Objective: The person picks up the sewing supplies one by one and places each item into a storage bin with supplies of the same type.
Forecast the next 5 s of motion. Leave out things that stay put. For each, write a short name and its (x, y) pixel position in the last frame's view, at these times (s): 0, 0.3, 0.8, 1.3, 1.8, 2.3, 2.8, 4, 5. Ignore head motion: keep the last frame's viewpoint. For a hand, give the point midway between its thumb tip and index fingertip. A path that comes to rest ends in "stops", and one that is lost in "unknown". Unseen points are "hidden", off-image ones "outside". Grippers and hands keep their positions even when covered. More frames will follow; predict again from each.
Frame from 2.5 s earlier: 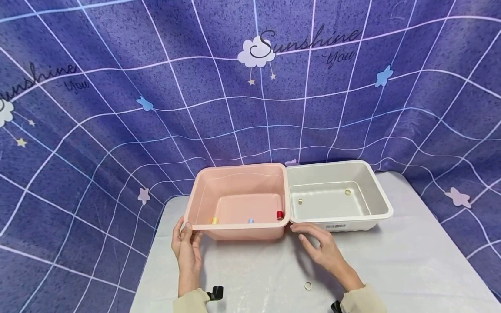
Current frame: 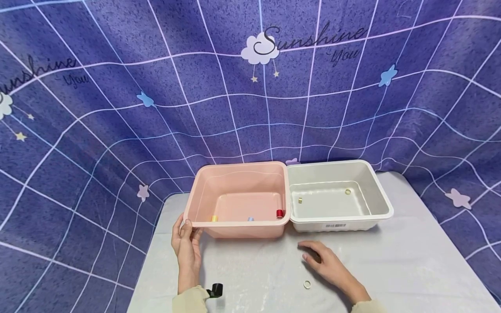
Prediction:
small gold ring thimble: hidden hidden hidden (322, 260) (319, 260) (319, 257) (317, 250) hidden (315, 221)
right hand: (295, 249) (297, 254) (307, 259) (310, 261) (311, 259) (312, 258) (310, 251) (309, 237) (311, 222)

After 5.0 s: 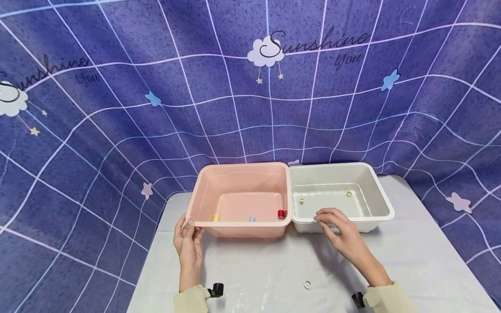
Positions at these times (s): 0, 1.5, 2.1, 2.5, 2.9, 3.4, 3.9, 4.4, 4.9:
right hand: (313, 222) (300, 201) (300, 203) (298, 208) (300, 217) (300, 229) (298, 241) (293, 258) (292, 271)

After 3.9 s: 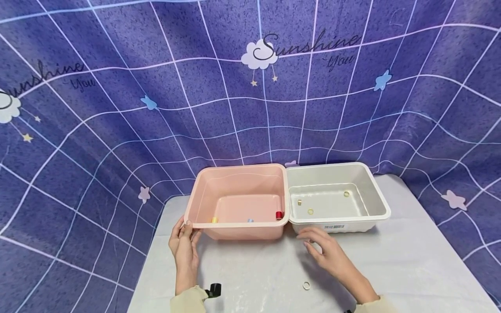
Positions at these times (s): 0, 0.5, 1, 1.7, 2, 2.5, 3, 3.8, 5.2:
pale gold metal ring thimble: (306, 285) (306, 285) (306, 285) (304, 285) (300, 286) (298, 287) (297, 275) (292, 255) (291, 221)
right hand: (296, 241) (291, 259) (291, 272) (291, 284) (290, 289) (290, 291) (290, 277) (285, 258) (284, 222)

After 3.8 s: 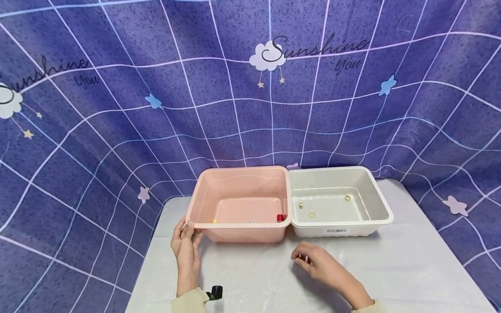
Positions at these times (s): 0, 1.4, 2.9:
pale gold metal ring thimble: (296, 258) (296, 223) (305, 194)
right hand: (288, 262) (288, 225) (297, 194)

